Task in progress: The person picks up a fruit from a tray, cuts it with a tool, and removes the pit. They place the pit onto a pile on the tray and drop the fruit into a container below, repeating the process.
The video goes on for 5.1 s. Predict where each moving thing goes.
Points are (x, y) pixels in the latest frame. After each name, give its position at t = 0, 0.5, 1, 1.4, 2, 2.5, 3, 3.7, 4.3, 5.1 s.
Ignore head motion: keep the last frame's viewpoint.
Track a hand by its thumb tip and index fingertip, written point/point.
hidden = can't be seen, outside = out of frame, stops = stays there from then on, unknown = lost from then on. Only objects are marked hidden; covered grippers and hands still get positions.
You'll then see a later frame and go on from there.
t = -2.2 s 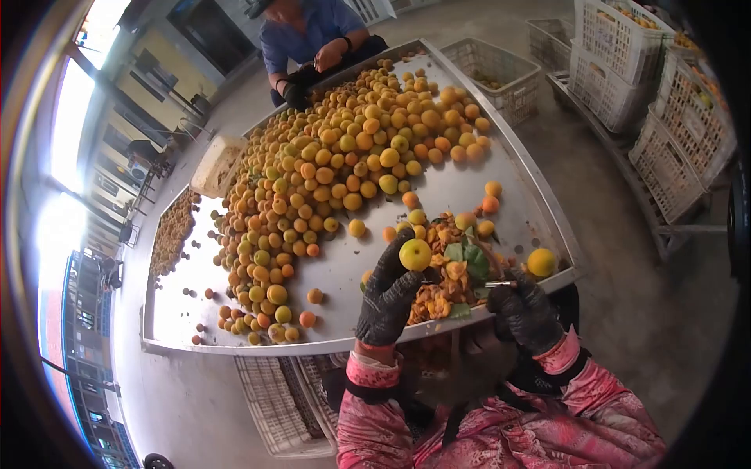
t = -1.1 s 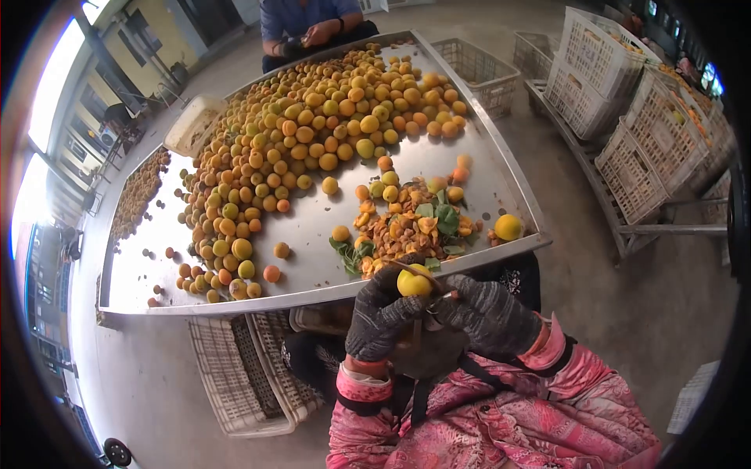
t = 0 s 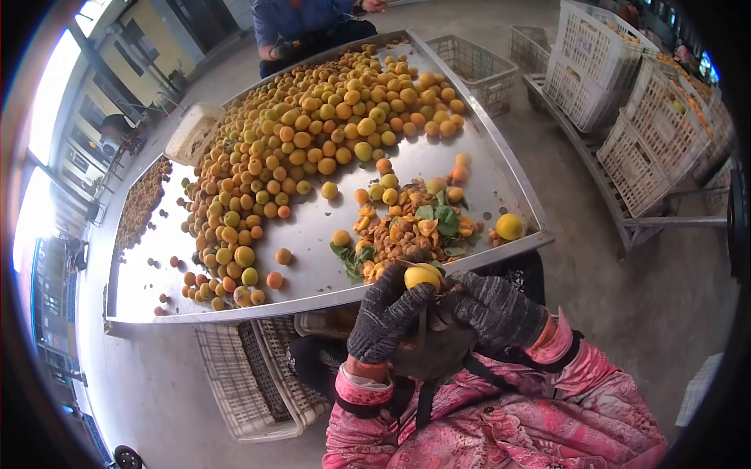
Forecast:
yellow apricot: (422, 279) (427, 281) (416, 278) (424, 275) (426, 272) (430, 289) (439, 292) (439, 293) (434, 283) (436, 278)
small paring knife: (439, 276) (442, 275) (439, 281) (444, 276) (447, 276) (450, 285) (456, 291) (456, 290) (450, 284) (455, 278)
left hand: (420, 284)/(424, 265) (426, 289)/(435, 276) (413, 284)/(415, 265) (429, 288)/(425, 263) (433, 286)/(431, 265) (437, 306)/(435, 273) (447, 313)/(437, 274) (442, 309)/(435, 281) (440, 302)/(433, 284) (445, 294)/(438, 264)
right hand: (460, 314)/(447, 295) (464, 314)/(446, 296) (446, 316)/(436, 290) (449, 314)/(439, 289) (453, 308)/(444, 281) (469, 313)/(449, 298) (465, 310)/(451, 284) (465, 315)/(454, 290) (450, 311)/(444, 278) (469, 309)/(449, 286)

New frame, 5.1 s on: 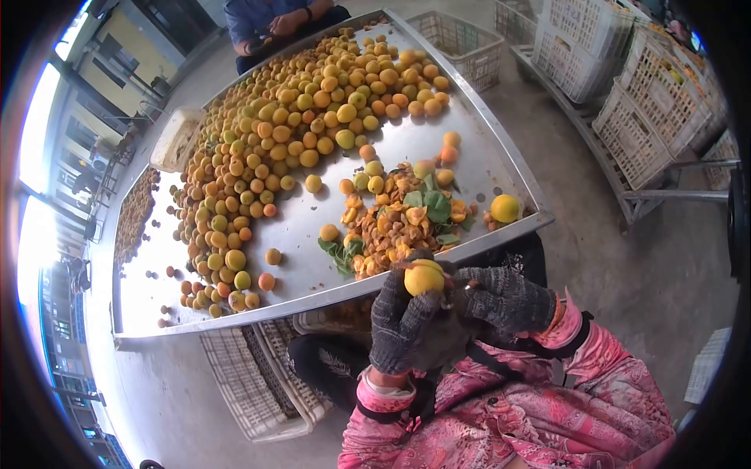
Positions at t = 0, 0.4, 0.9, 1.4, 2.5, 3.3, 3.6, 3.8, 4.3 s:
left hand: (434, 296)/(425, 261) (420, 282)/(412, 263) (432, 290)/(422, 259) (440, 291)/(424, 260) (427, 292)/(425, 264) (430, 293)/(423, 269) (416, 287)/(417, 263) (424, 308)/(421, 270) (423, 300)/(411, 267)
right hand: (463, 309)/(440, 285) (451, 306)/(436, 276) (460, 308)/(438, 282) (466, 314)/(448, 286) (451, 307)/(432, 289) (452, 307)/(432, 288) (442, 307)/(432, 282) (451, 313)/(431, 298) (437, 320)/(421, 298)

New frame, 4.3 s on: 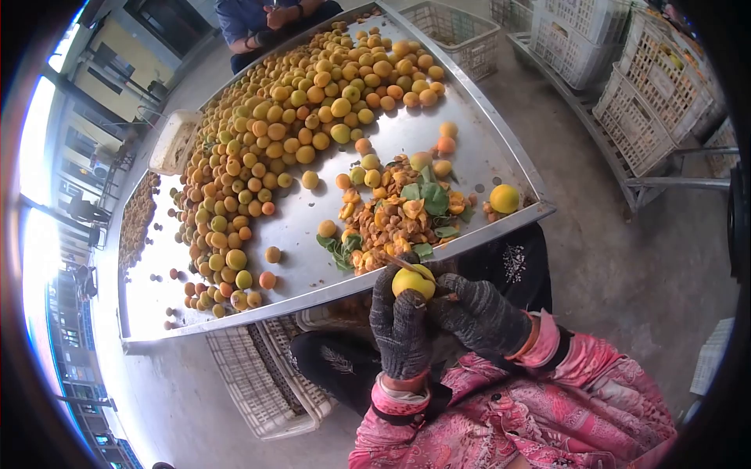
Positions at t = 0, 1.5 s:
yellow apricot: (413, 283) (421, 300)
small paring knife: (431, 280) (435, 296)
left hand: (417, 298)/(406, 263) (429, 322)/(418, 282)
right hand: (433, 317)/(417, 294) (454, 322)/(430, 306)

